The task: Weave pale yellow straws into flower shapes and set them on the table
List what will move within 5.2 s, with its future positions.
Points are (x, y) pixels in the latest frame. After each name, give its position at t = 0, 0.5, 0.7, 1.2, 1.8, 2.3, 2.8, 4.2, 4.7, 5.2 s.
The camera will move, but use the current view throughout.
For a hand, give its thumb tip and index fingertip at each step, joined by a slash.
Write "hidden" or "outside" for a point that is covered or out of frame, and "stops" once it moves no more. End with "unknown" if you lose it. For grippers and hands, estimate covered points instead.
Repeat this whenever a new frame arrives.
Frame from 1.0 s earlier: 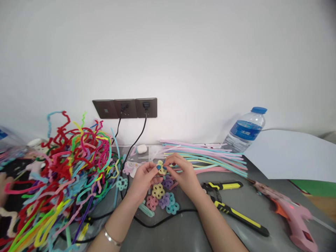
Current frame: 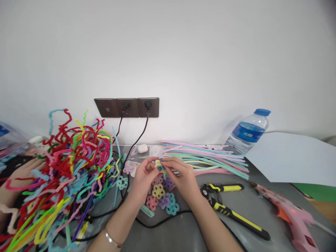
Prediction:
pale yellow pipe-cleaner flower: (159, 166) (156, 163) (156, 162) (162, 165) (162, 172) (162, 171) (160, 167) (166, 168) (162, 166) (163, 167)
left hand: (162, 165)/(159, 159) (157, 165)/(153, 159) (156, 162)/(152, 157) (162, 166)/(159, 163) (165, 174)/(160, 165) (164, 170)/(159, 165) (162, 166)/(158, 162) (161, 170)/(162, 167) (159, 170)/(160, 167) (159, 171)/(163, 168)
right hand: (166, 166)/(158, 165) (162, 170)/(156, 166) (164, 165)/(159, 160) (163, 165)/(165, 166) (166, 169)/(163, 170) (166, 168)/(163, 170) (166, 168)/(164, 166) (166, 162)/(164, 164) (164, 163)/(163, 164) (162, 165)/(162, 170)

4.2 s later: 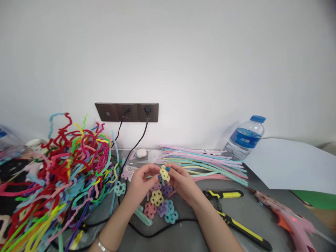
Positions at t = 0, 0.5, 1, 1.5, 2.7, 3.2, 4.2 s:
right hand: (165, 168)/(163, 169) (163, 169)/(162, 170) (161, 171)/(161, 176) (162, 172)/(162, 177) (163, 170)/(164, 176) (166, 167)/(166, 172) (163, 171)/(163, 171)

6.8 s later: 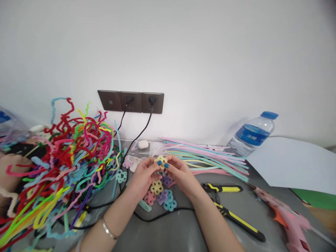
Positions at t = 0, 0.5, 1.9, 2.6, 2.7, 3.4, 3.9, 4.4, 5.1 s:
pale yellow pipe-cleaner flower: (161, 162) (163, 157) (163, 166) (164, 165) (163, 164) (162, 165) (161, 165) (163, 168) (163, 170)
left hand: (163, 163)/(159, 164) (158, 158)/(160, 159) (162, 165)/(161, 167) (163, 162)/(161, 165) (162, 161)/(160, 164) (165, 164)/(164, 165) (164, 164)/(160, 166) (166, 167)/(165, 168) (166, 167)/(162, 170)

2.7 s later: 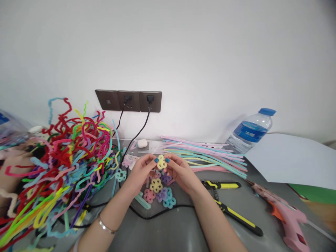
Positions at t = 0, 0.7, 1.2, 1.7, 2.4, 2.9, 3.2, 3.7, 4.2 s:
pale yellow pipe-cleaner flower: (162, 162) (161, 164) (160, 163) (162, 166) (162, 168) (161, 167) (162, 171) (160, 166) (159, 160)
left hand: (161, 159)/(159, 162) (164, 162)/(163, 163) (163, 162)/(159, 165) (165, 165)/(164, 166) (165, 165)/(161, 168) (164, 163)/(161, 166) (164, 166)/(161, 171) (161, 160)/(159, 163) (156, 154)/(157, 158)
right hand: (165, 159)/(164, 161) (164, 161)/(163, 164) (163, 161)/(162, 163) (165, 164)/(163, 166) (162, 165)/(164, 169) (163, 162)/(163, 166) (162, 167)/(165, 172) (162, 160)/(163, 164) (164, 157)/(166, 162)

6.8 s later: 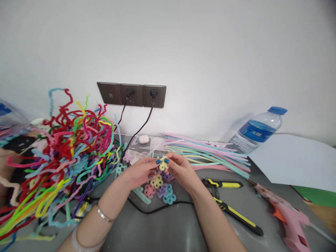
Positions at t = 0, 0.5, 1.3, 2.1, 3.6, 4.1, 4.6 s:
pale yellow pipe-cleaner flower: (163, 164) (162, 161) (162, 163) (162, 162) (160, 155) (161, 157) (161, 160)
left hand: (166, 162)/(164, 167) (164, 158)/(161, 161) (165, 162)/(162, 163) (165, 161)/(162, 160) (160, 154)/(157, 155) (163, 157)/(162, 157) (164, 159)/(161, 162)

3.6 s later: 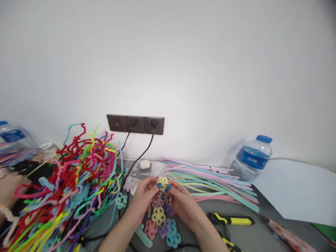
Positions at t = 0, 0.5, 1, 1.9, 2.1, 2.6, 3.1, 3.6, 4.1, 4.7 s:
pale yellow pipe-cleaner flower: (163, 183) (163, 186) (164, 189) (163, 190) (161, 191) (161, 190) (160, 192) (161, 193) (161, 198) (163, 191)
left hand: (163, 183)/(160, 184) (165, 186)/(164, 186) (166, 189)/(163, 191) (165, 187)/(162, 190) (166, 189)/(163, 189) (161, 183)/(161, 184) (165, 190)/(159, 191) (166, 191)/(161, 191) (165, 194)/(161, 194) (164, 187)/(159, 187)
right hand: (167, 185)/(166, 186) (167, 184)/(165, 188) (167, 187)/(166, 192) (165, 185)/(166, 192) (162, 187)/(166, 193) (163, 188)/(167, 192) (163, 189)/(166, 193) (164, 189)/(165, 195) (165, 191)/(167, 195) (167, 184)/(167, 192)

